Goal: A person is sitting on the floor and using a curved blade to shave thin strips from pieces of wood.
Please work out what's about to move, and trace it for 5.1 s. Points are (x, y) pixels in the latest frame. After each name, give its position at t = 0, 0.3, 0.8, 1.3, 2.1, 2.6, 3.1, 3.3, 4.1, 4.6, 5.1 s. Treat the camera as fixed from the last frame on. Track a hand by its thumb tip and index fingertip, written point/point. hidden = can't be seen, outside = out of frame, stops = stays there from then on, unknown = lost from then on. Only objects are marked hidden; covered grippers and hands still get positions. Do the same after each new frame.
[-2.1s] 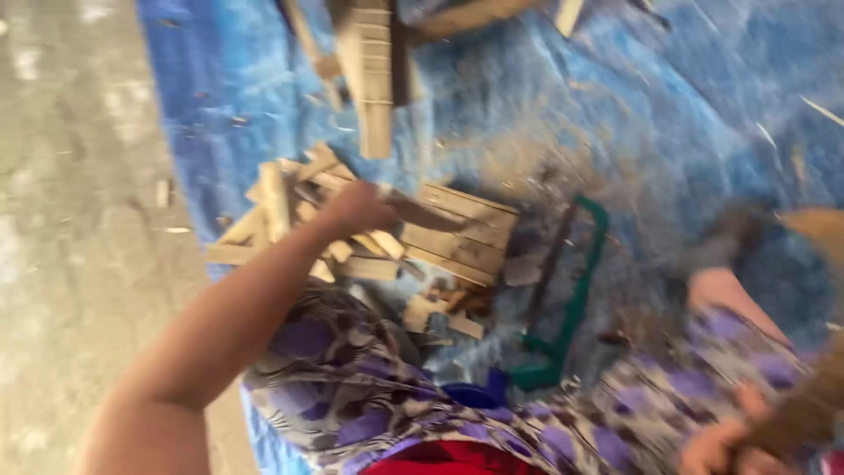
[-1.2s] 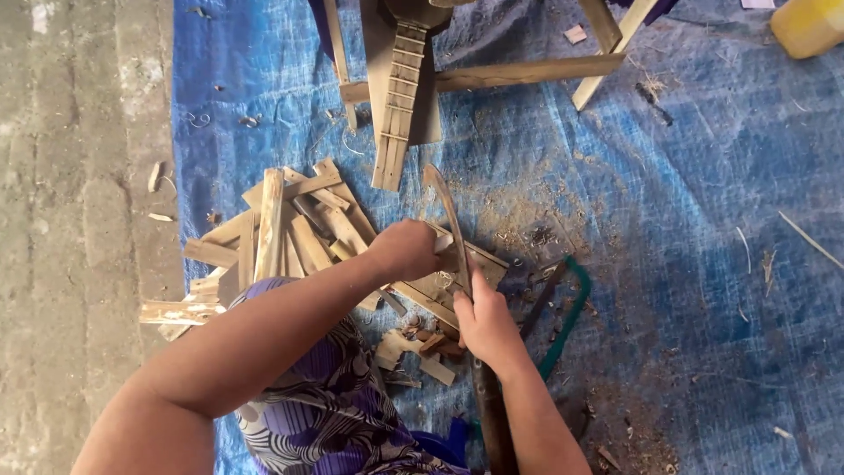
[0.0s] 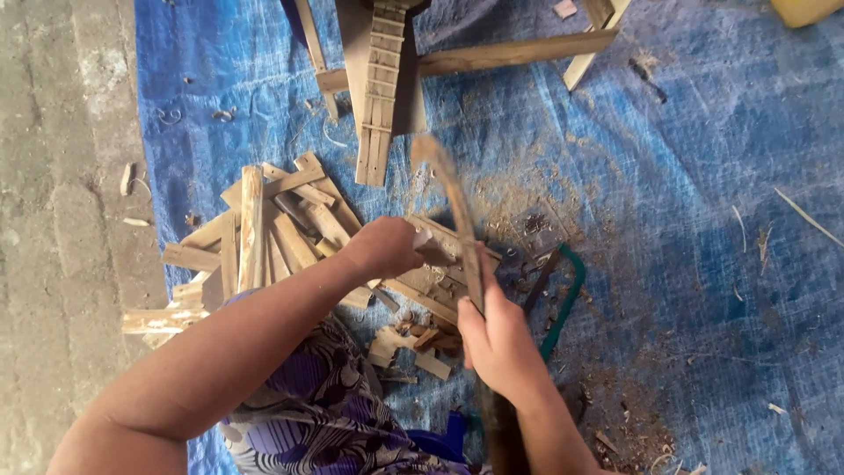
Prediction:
curved billhook blade with long dark handle: (477, 297) (457, 291) (457, 289) (461, 298) (469, 299) (464, 305) (462, 304) (459, 307) (466, 304) (498, 306) (490, 303)
long pale wooden slat with notches: (435, 247) (430, 244) (431, 240) (433, 248) (429, 250) (430, 249) (431, 247) (426, 248) (427, 243) (443, 232) (478, 251)
left hand: (416, 259)/(407, 257) (418, 257)/(405, 252) (416, 256)/(404, 256) (419, 261)/(404, 254) (410, 256)/(393, 258) (409, 254)/(400, 260) (412, 254)/(402, 251) (411, 261)/(391, 255) (413, 249)/(401, 240) (424, 246)/(416, 228) (460, 264)/(455, 249)
right hand: (462, 299)/(477, 249) (449, 294)/(458, 257) (453, 297)/(459, 253) (452, 301)/(447, 282) (459, 306)/(461, 292) (453, 314)/(465, 278) (452, 303)/(465, 277) (454, 315)/(463, 279) (458, 311)/(474, 289) (493, 301)/(498, 251) (481, 290)/(479, 241)

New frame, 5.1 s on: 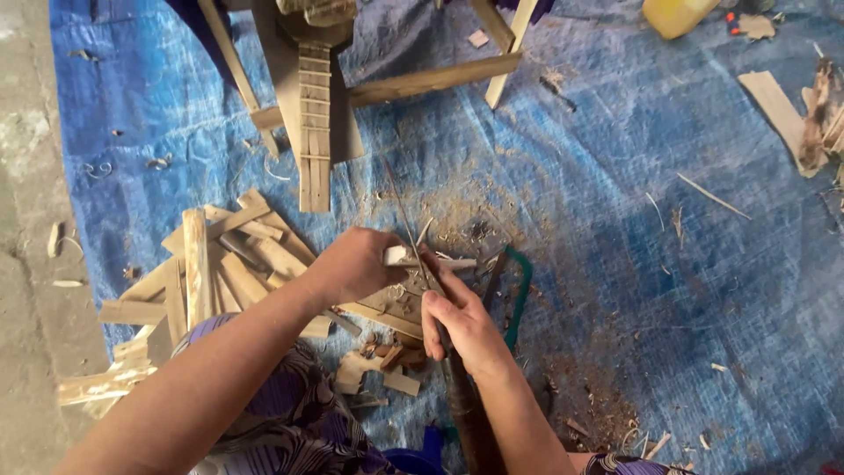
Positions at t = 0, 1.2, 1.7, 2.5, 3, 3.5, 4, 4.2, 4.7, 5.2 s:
curved billhook blade with long dark handle: (438, 303) (445, 300) (474, 293) (438, 305) (443, 304) (459, 294) (477, 292) (477, 291) (447, 315) (443, 298)
long pale wooden slat with notches: (422, 259) (417, 259) (413, 269) (410, 264) (410, 267) (414, 271) (417, 271) (415, 273) (411, 267) (402, 240)
left hand: (407, 273)/(402, 260) (393, 279)/(394, 260) (394, 285)/(392, 268) (397, 284)/(395, 267) (394, 288)/(393, 274) (391, 290)/(394, 276) (384, 293)/(390, 273) (385, 296)/(392, 275) (381, 288)/(390, 265) (415, 237)/(372, 207)
right hand: (427, 292)/(421, 248) (431, 291)/(433, 249) (474, 269)/(452, 307) (424, 296)/(423, 253) (430, 294)/(430, 252) (448, 287)/(448, 249) (467, 280)/(469, 249) (468, 283)/(468, 251) (442, 304)/(448, 257) (428, 287)/(431, 248)

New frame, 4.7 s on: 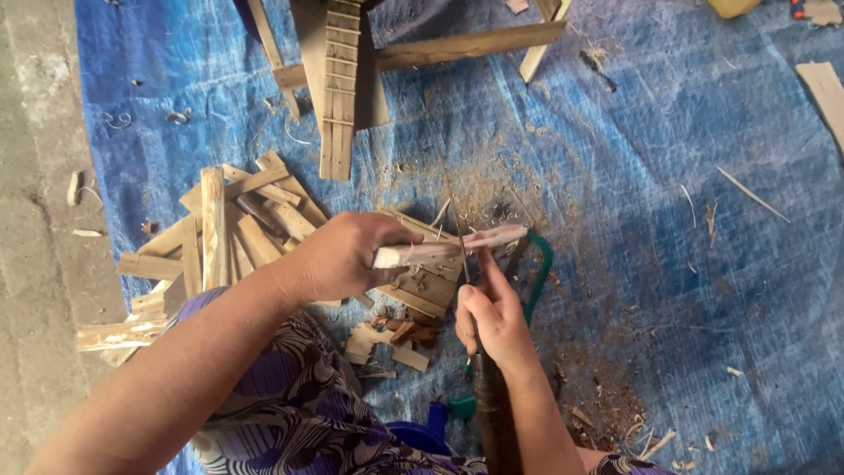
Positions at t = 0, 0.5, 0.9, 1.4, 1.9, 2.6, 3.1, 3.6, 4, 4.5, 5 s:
curved billhook blade with long dark handle: (471, 301) (468, 283) (450, 287) (482, 283) (453, 302) (501, 291) (540, 304) (449, 305) (511, 296) (477, 302) (471, 304)
long pale wooden slat with notches: (439, 249) (432, 220) (410, 215) (394, 208) (362, 165) (388, 186) (455, 135) (387, 245) (365, 251) stops
left hand: (406, 269)/(416, 245) (446, 218)/(402, 182) (413, 212)/(395, 163) (387, 200)/(356, 152) (266, 116)/(230, 113) (364, 141)/(347, 103) (402, 202)/(417, 153) (397, 261)/(379, 254) (372, 266)/(360, 271) (383, 266)/(366, 268) (379, 266)/(370, 272)
right hand: (467, 289)/(475, 240) (453, 271)/(458, 230) (432, 280)/(439, 242) (463, 266)/(475, 234) (446, 285)/(429, 286) (501, 267)/(490, 284) (551, 260)/(516, 245) (442, 315)/(436, 313) (505, 292)/(522, 244) (465, 306)/(513, 252) (460, 308)/(512, 247)

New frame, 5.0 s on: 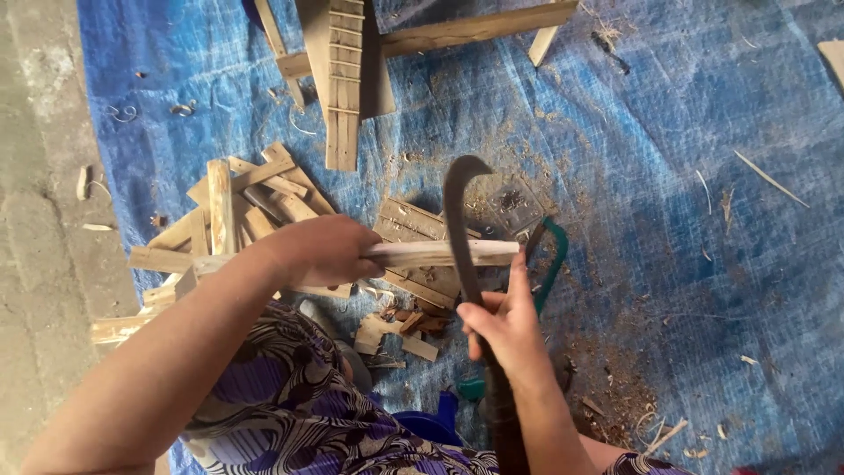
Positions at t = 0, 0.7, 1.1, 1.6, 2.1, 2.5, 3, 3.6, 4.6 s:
curved billhook blade with long dark handle: (472, 301) (491, 294) (466, 305) (463, 302) (460, 304) (461, 303) (501, 298) (539, 306) (440, 306)
long pale wooden slat with notches: (365, 253) (368, 251) (368, 255) (348, 257) (346, 255) (341, 255) (342, 252) (424, 253) (398, 244)
left hand: (378, 263)/(369, 269) (373, 264)/(369, 268) (407, 275)/(400, 248) (401, 266)/(391, 252) (402, 271)/(384, 253) (399, 270)/(383, 249) (398, 271)/(381, 253) (426, 281)/(416, 268) (398, 259)/(374, 257)
right hand: (461, 305)/(515, 243) (485, 297)/(520, 241) (453, 308)/(508, 243) (450, 308)/(495, 251) (445, 313)/(499, 241) (448, 308)/(491, 242) (492, 297)/(506, 240) (531, 318)/(516, 249) (432, 302)/(436, 291)

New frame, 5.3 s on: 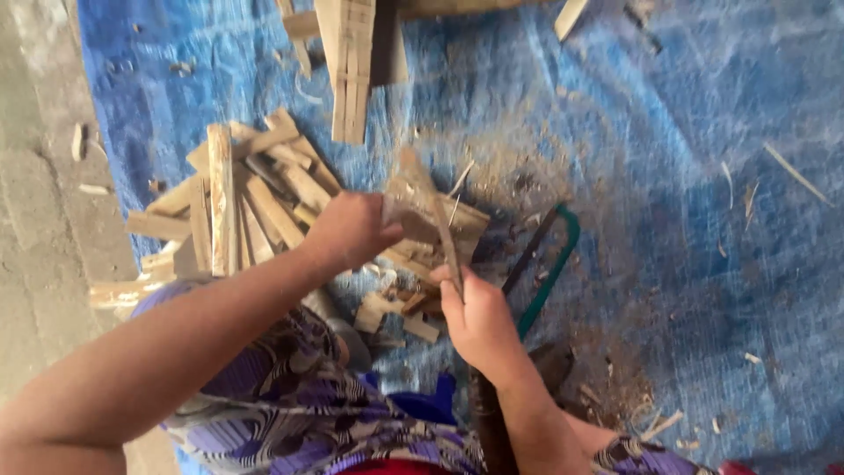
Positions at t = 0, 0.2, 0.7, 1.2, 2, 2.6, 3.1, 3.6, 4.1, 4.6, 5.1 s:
curved billhook blade with long dark handle: (460, 293) (441, 282) (443, 273) (439, 272) (443, 283) (436, 288) (439, 286) (480, 282) (488, 279) (465, 283) (473, 280)
left hand: (404, 230)/(377, 235) (407, 235)/(375, 236) (408, 237)/(375, 233) (404, 233)/(373, 233) (398, 233)/(370, 229) (399, 238)/(372, 236) (399, 230)/(378, 230) (361, 211)/(359, 208) (381, 214)/(379, 205) (378, 224)/(384, 210) (384, 232)/(391, 215)
right hand: (446, 285)/(435, 276) (433, 274)/(436, 267) (434, 270)/(442, 255) (431, 269)/(438, 262) (434, 286)/(442, 283) (425, 285)/(428, 275) (434, 282)/(432, 275) (468, 276)/(470, 270) (474, 279)/(485, 267) (457, 277)/(455, 264) (460, 281)/(490, 230)

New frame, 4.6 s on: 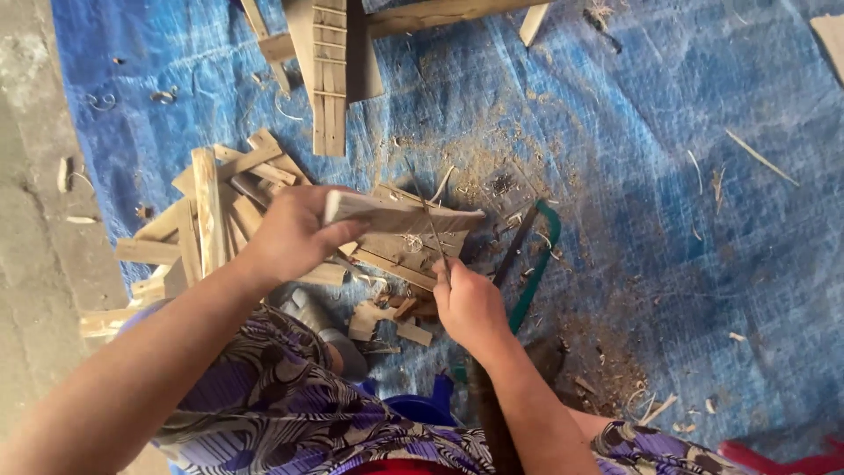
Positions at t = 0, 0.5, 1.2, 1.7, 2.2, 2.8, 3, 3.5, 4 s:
curved billhook blade with long dark handle: (450, 284) (458, 281) (460, 282) (474, 278) (513, 280) (454, 280) (441, 286) (517, 278) (443, 284)
long pale wooden slat with notches: (396, 216) (396, 224) (404, 235) (397, 235) (377, 201) (348, 212) (360, 227) (338, 216) (359, 241)
left hand: (359, 230)/(364, 217) (364, 237)/(371, 221) (362, 245)/(373, 227) (348, 246)/(363, 225) (308, 194)/(315, 176) (410, 245)/(402, 257) (413, 256)/(404, 260) (391, 243)/(399, 245) (410, 261)/(413, 255)
right hand: (442, 279)/(440, 266) (445, 282)/(471, 232) (450, 271)/(479, 230) (457, 264)/(461, 233) (514, 249)/(496, 242) (448, 273)/(447, 223) (434, 278)/(431, 232) (506, 247)/(505, 225) (435, 280)/(430, 242)

